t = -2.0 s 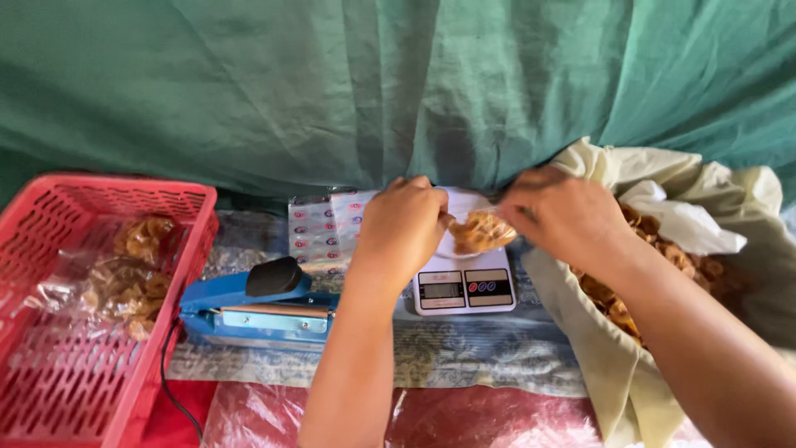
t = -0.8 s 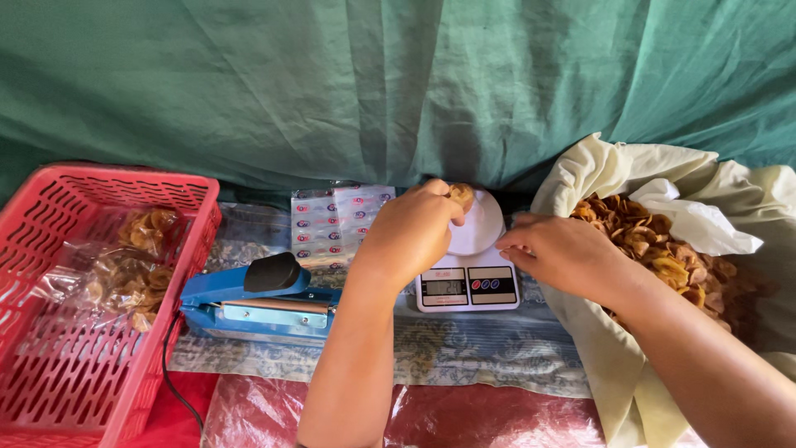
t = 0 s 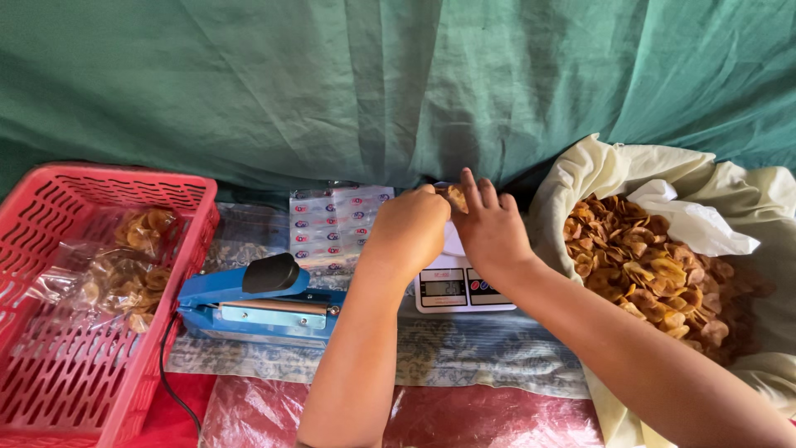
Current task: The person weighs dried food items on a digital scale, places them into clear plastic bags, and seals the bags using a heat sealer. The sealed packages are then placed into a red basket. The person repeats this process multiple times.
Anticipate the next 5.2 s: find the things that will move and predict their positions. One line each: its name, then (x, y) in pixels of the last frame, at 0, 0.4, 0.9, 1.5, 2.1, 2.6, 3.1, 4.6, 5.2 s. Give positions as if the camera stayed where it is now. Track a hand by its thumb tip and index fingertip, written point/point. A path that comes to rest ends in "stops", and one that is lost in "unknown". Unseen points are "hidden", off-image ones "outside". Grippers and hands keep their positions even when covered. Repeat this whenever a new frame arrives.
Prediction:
clear plastic bag of dried chips: (454, 198) (447, 200) (453, 201) (457, 209) (452, 197) (474, 209) (461, 223) (461, 185) (480, 186)
dried chip: hidden hidden (461, 190) (548, 231) hidden hidden hidden hidden hidden
left hand: (429, 222)/(436, 223) (428, 217)/(432, 220) (426, 218)/(433, 219) (423, 217)/(429, 216) (456, 240)/(467, 238) (439, 219)/(441, 215) (438, 206)/(430, 198) (438, 177)/(429, 147) (456, 181)/(458, 172)
right hand: (470, 225)/(453, 196) (462, 223)/(460, 211) (468, 232)/(466, 216) (579, 232)/(555, 220) (528, 263)/(501, 231) (519, 223)/(519, 220) (502, 208)/(507, 208) (481, 165)/(483, 138) (499, 154)/(497, 130)

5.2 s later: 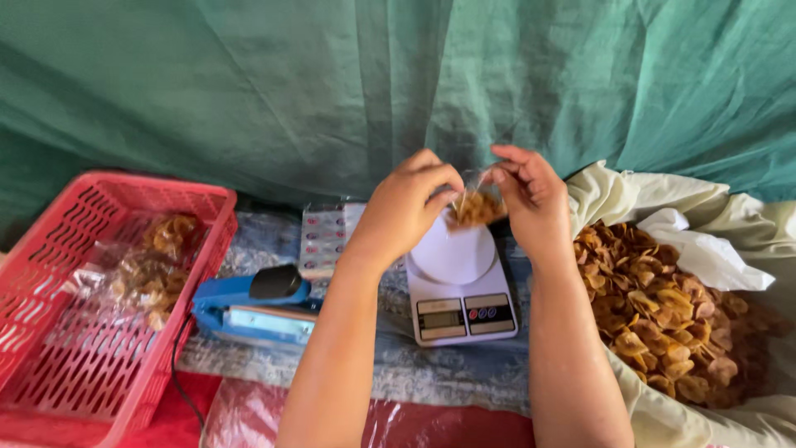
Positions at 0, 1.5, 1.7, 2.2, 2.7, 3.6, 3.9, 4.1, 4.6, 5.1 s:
clear plastic bag of dried chips: (475, 205) (457, 183) (455, 187) (451, 189) (455, 192) (453, 199) (463, 215) (414, 221) hidden hidden
left hand: (451, 199)/(453, 191) (438, 149)/(450, 148) (435, 155)/(445, 151) (431, 150)/(443, 151) (446, 158)/(453, 157) (444, 159)/(446, 160) (406, 173)/(410, 164) (381, 277)/(372, 245) (241, 336)/(235, 316) (250, 334)/(231, 318)
right hand: (496, 175)/(495, 152) (501, 162)/(495, 148) (495, 165)/(487, 162) (487, 168)/(480, 158) (488, 168)/(480, 163) (490, 172)/(478, 165) (477, 178)/(468, 174) (416, 208)/(408, 197) (283, 319)/(263, 308) (289, 325)/(253, 320)

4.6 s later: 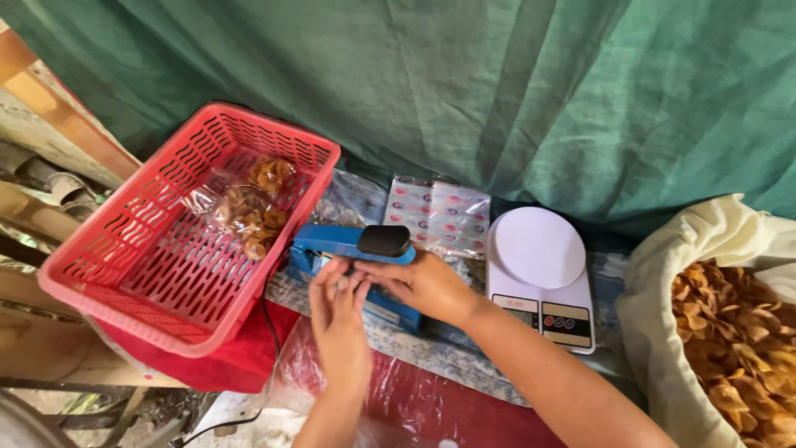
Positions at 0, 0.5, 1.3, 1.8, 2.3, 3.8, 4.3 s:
clear plastic bag of dried chips: hidden hidden (363, 264) (349, 263) (335, 259) (337, 257) (351, 264)
left hand: (340, 287)/(334, 267) (347, 287)/(331, 268) (360, 285)/(345, 271) (354, 288)/(341, 270) (361, 288)/(329, 257) (365, 291)/(317, 260) (367, 292)/(319, 258)
right hand: (379, 281)/(364, 265) (384, 288)/(357, 275) (392, 325)/(362, 289) (373, 296)/(349, 265) (365, 282)/(338, 250) (377, 285)/(346, 255) (402, 305)/(373, 282)

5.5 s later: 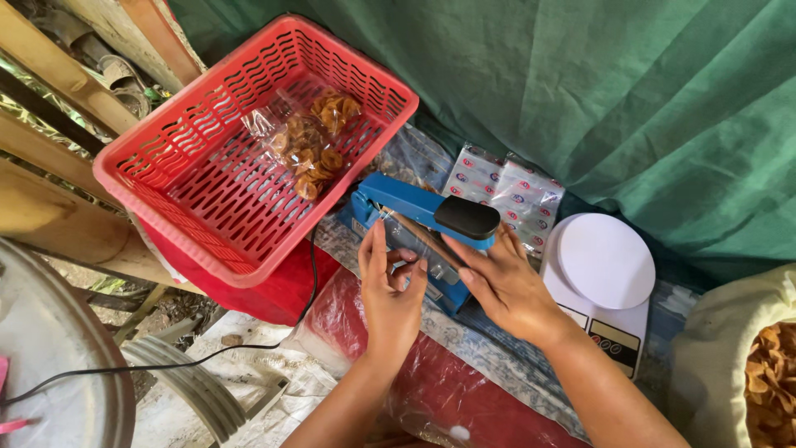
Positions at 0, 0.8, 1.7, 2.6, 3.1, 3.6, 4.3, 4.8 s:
clear plastic bag of dried chips: (418, 233) (406, 229) (423, 238) (436, 207) (441, 206) (442, 207) (439, 207) (433, 244)
left hand: (425, 265)/(382, 219) (425, 264)/(382, 217) (427, 267)/(381, 216) (425, 266)/(379, 214) (428, 263)/(404, 225) (431, 267)/(403, 227) (433, 268)/(401, 227) (442, 261)/(406, 220)
right hand: (463, 270)/(446, 232) (430, 258)/(413, 217) (483, 258)/(470, 214) (473, 279)/(465, 246) (476, 279)/(467, 249) (478, 281)/(467, 251) (476, 280)/(466, 250) (476, 254)/(464, 220)

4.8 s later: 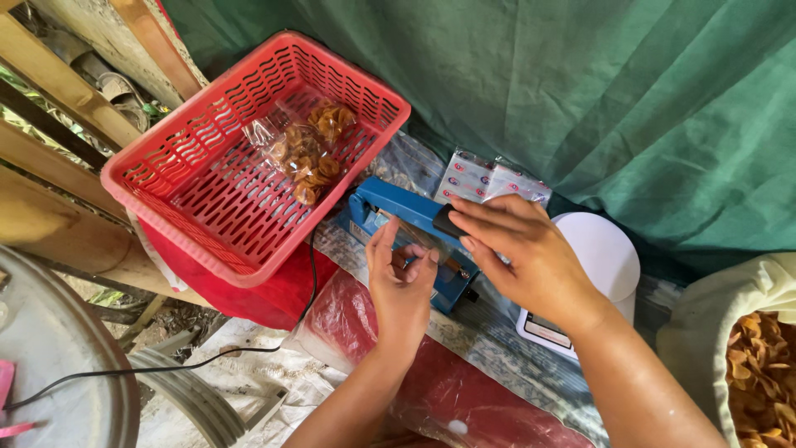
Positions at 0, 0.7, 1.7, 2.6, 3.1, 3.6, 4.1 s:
clear plastic bag of dried chips: (425, 239) (425, 209) (430, 208) (432, 211) (432, 210) (453, 256) (615, 235)
left hand: (435, 257)/(400, 220) (426, 264)/(385, 222) (407, 260)/(374, 234) (413, 246)/(414, 259) (412, 245)/(417, 256) (446, 233)/(450, 245) (621, 212)/(608, 199)
right hand: (465, 245)/(452, 213) (460, 269)/(448, 236) (462, 273)/(452, 246) (461, 273)/(453, 248) (461, 274)/(452, 246) (499, 257)/(513, 187) (592, 250)/(586, 221)

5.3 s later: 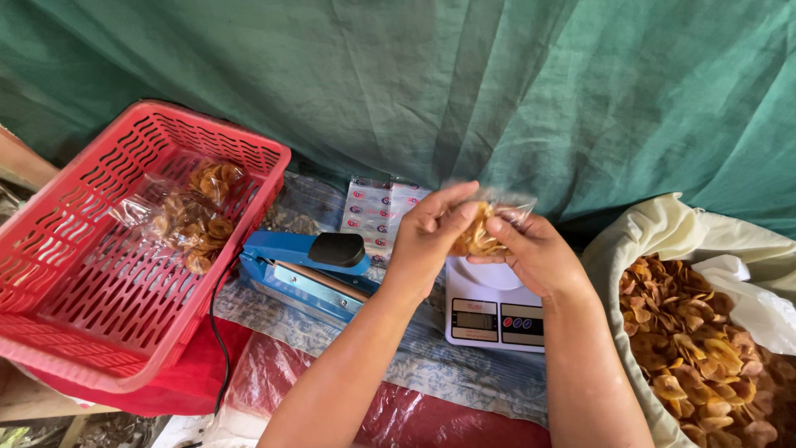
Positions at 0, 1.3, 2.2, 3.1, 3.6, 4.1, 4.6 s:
clear plastic bag of dried chips: (485, 228) (475, 227) (218, 157) (218, 189) stops
empty clear plastic bag: hidden hidden (419, 249) (480, 218) (517, 188) stops
left hand: (468, 210)/(474, 194) (472, 217)/(470, 206) (173, 108)/(177, 111) (467, 206)/(459, 175) (466, 201)/(481, 191) (491, 202)/(483, 227) (494, 184)/(490, 214)
right hand: (495, 220)/(477, 215) (489, 224)/(477, 214) (433, 280)/(422, 271) (502, 222)/(495, 212) (570, 187)/(559, 182) stops

